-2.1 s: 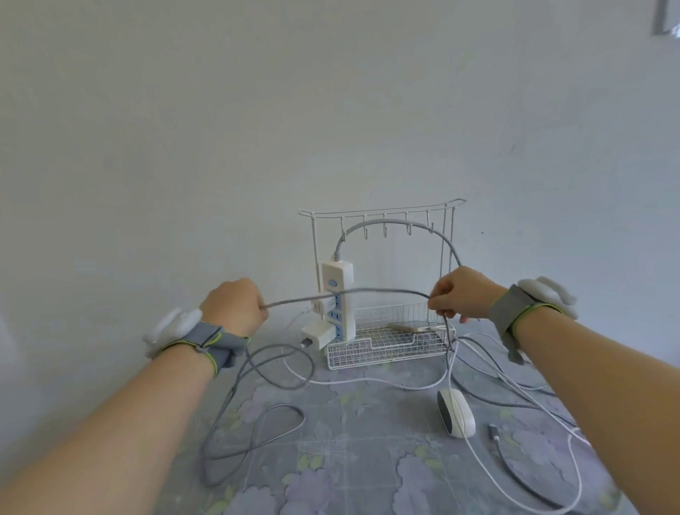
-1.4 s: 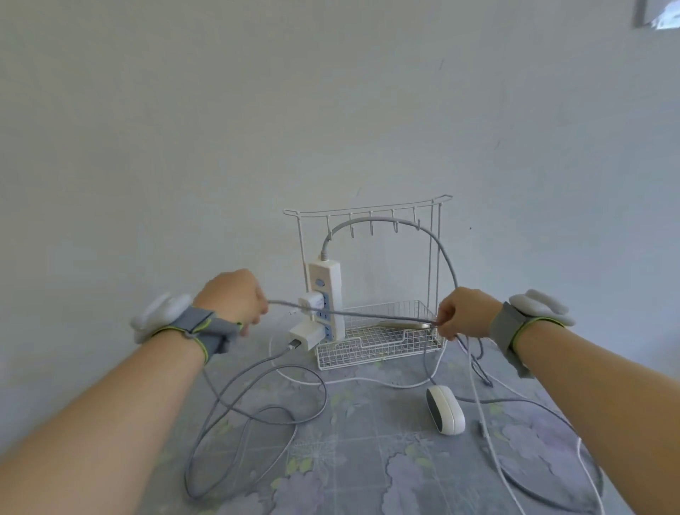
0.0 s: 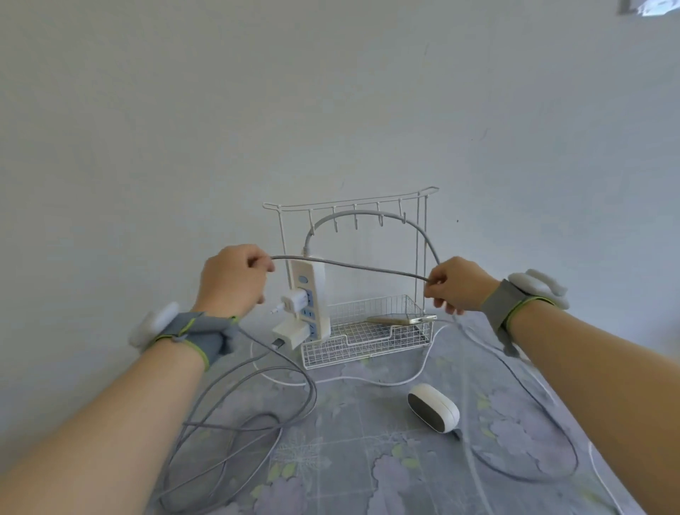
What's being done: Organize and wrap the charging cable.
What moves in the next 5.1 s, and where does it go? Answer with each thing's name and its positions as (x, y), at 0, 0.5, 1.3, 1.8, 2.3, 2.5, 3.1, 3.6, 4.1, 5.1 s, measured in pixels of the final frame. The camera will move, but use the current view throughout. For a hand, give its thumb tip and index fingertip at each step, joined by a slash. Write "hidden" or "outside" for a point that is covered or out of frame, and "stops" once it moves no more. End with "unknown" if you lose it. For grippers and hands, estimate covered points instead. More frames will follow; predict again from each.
gray charging cable: (345, 264) (361, 269) (353, 276) (359, 301) (301, 406) (312, 412) (311, 441) (312, 442) (317, 448) (340, 414)
white oval earbud case: (433, 408) (433, 408) (433, 408) (433, 408) (433, 408) (433, 408) (424, 386) (384, 321) (382, 319) (389, 295)
left hand: (264, 257)/(277, 269) (363, 283)/(363, 258) (350, 287)/(350, 261) (314, 310)/(317, 318) (362, 309)/(358, 314) (357, 324)/(352, 332) (354, 348)/(353, 359) (362, 330)/(368, 345) (364, 328)/(368, 343) (370, 325)/(381, 333)
right hand: (427, 289)/(426, 296) (374, 278)/(372, 285) (365, 277)/(364, 284) (400, 304)/(402, 310) (382, 315)/(377, 308) (390, 352)/(389, 361) (425, 377)/(422, 372) (394, 319)/(376, 316) (388, 316)/(372, 308) (386, 290)/(391, 297)

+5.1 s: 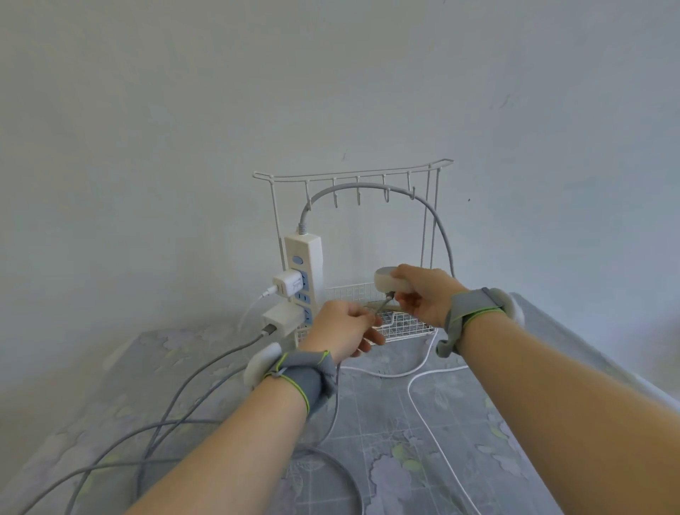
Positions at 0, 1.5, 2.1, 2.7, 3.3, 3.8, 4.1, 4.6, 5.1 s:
gray charging cable: (335, 409) (261, 446) (263, 431) (257, 433) (212, 444) (203, 412) (218, 410) (326, 374) (343, 379)
white charging cable: (410, 375) (410, 375) (410, 375) (410, 375) (200, 459) (189, 470) (197, 500) (264, 345) (360, 460)
white oval earbud case: (392, 280) (353, 317) stops
left hand: (370, 313)/(382, 322) (208, 339)/(221, 334) (254, 354)/(250, 364) (241, 346)/(239, 357) (221, 391)/(217, 391) (193, 277)/(204, 292) (199, 275)/(208, 280) (184, 288)/(191, 291) (241, 272)/(240, 292)
right hand: (389, 275)/(394, 282) (359, 339)/(346, 337) (308, 356)/(282, 348) (263, 336)/(227, 307) (249, 318)/(246, 320) (252, 296)/(243, 294) (193, 374)/(206, 377) (358, 324)/(355, 330) (339, 282)/(334, 293)

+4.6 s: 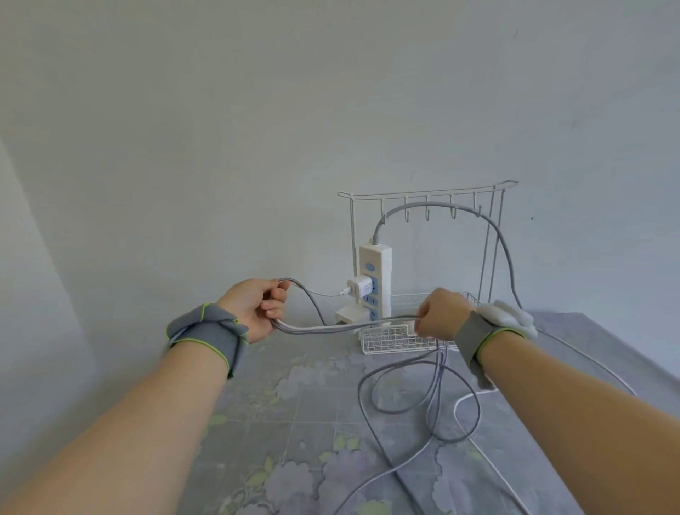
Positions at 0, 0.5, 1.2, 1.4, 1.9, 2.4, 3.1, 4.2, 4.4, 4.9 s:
gray charging cable: (398, 364) (418, 365) (417, 361) (410, 363) (406, 323) (398, 293) (397, 357) (397, 323) (391, 338) (393, 324)
white charging cable: (367, 325) (448, 411) (448, 404) (447, 409) (460, 420) (474, 404) (455, 410) (471, 373) (468, 373) (445, 378)
left hand: (281, 283)/(290, 285) (334, 271)/(334, 288) (364, 276)/(368, 298) (354, 276)/(363, 290) (307, 277)/(318, 286) (336, 277)/(334, 298) (371, 279)/(383, 305) (381, 289)/(392, 308) (381, 274)/(394, 299) (334, 276)/(343, 286)
right hand: (423, 326)/(419, 332) (409, 287)/(404, 296) (371, 307)/(373, 309) (354, 325)/(358, 326) (442, 338)/(445, 341) (427, 268)/(425, 272) (359, 301)/(367, 321) (393, 289)/(393, 296) (384, 292)/(387, 300) (452, 360)/(452, 354)

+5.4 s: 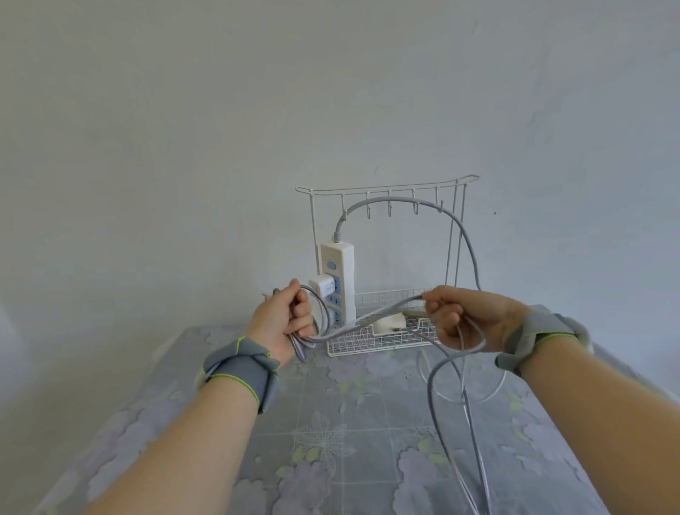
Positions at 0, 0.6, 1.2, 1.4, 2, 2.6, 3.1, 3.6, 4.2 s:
gray charging cable: (356, 326) (335, 353) (338, 329) (350, 344) (331, 349) (337, 335) (317, 333) stops
white charging cable: (367, 317) (377, 389) (408, 442) (377, 396) (346, 376) (345, 350) (361, 349) (356, 380) (361, 335)
left hand: (300, 278)/(305, 296) (341, 290)/(351, 312) (289, 282)/(297, 293) (330, 289)/(331, 309) (353, 310)/(358, 311) (335, 295)/(341, 302) (308, 290)/(314, 292) (307, 286)/(311, 288) (295, 288)/(298, 292)
right hand: (418, 293)/(431, 301) (330, 308)/(335, 328) (424, 313)/(438, 325) (414, 292)/(406, 298) (335, 295)/(335, 306) (342, 359)/(349, 329) (406, 362)/(383, 342) (333, 326)/(352, 326) (398, 353)/(410, 359)

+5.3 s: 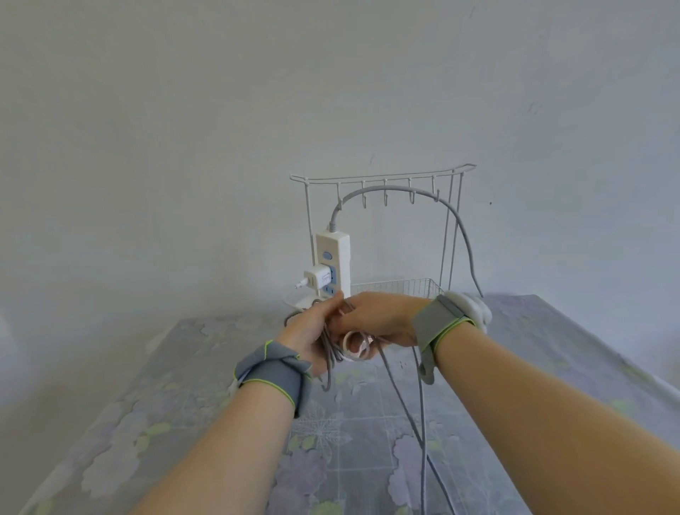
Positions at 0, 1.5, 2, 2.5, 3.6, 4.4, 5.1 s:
gray charging cable: (331, 350) (324, 334) (316, 332) (325, 332) (318, 339) (307, 325) (316, 309)
white charging cable: (356, 345) (345, 335) (332, 302) (312, 332) (312, 322) (309, 320) (315, 330)
left hand: (346, 293)/(358, 308) (344, 303)/(352, 311) (304, 277)/(320, 281) (324, 280)/(331, 298) (322, 293)/(335, 282) (318, 309)/(317, 282) (340, 298)/(346, 307)
right hand: (328, 326)/(333, 335) (361, 273)/(360, 288) (354, 315)/(359, 346) (392, 265)/(376, 262) (322, 325)/(327, 334) (341, 359)/(337, 359) (382, 280)/(363, 279)

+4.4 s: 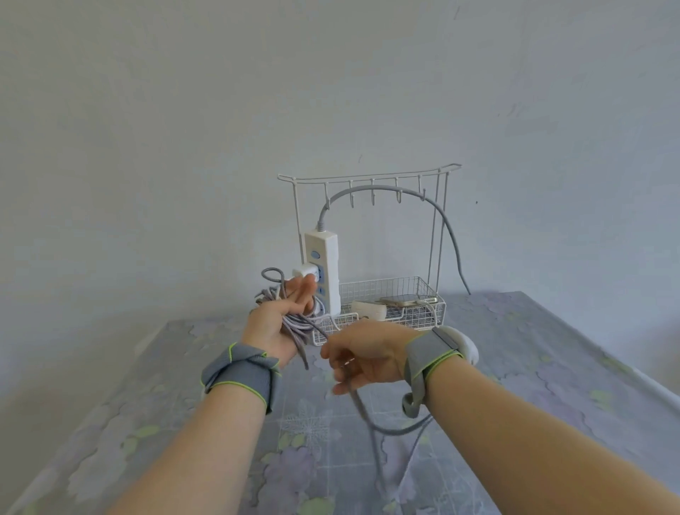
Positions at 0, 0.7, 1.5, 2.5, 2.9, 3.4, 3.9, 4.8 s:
gray charging cable: (295, 324) (304, 308) (303, 337) (297, 342) (306, 339) (287, 328) (268, 332) (248, 339)
white charging cable: (297, 319) (304, 329) (301, 327) (275, 347) (284, 356) (284, 334) (252, 342) (252, 359)
left hand: (307, 308)/(305, 281) (328, 297)/(335, 306) (304, 291)/(310, 302) (297, 305)/(302, 317) (298, 301)/(292, 324) (266, 288)/(265, 304) (276, 320)/(272, 323) (241, 334)/(244, 337)
right hand: (330, 357)/(326, 357) (370, 279)/(351, 277) (343, 330)/(340, 330) (377, 291)/(386, 304) (403, 271)/(401, 281) (421, 278)/(412, 290) (362, 287)/(346, 296) (356, 320)/(360, 316)

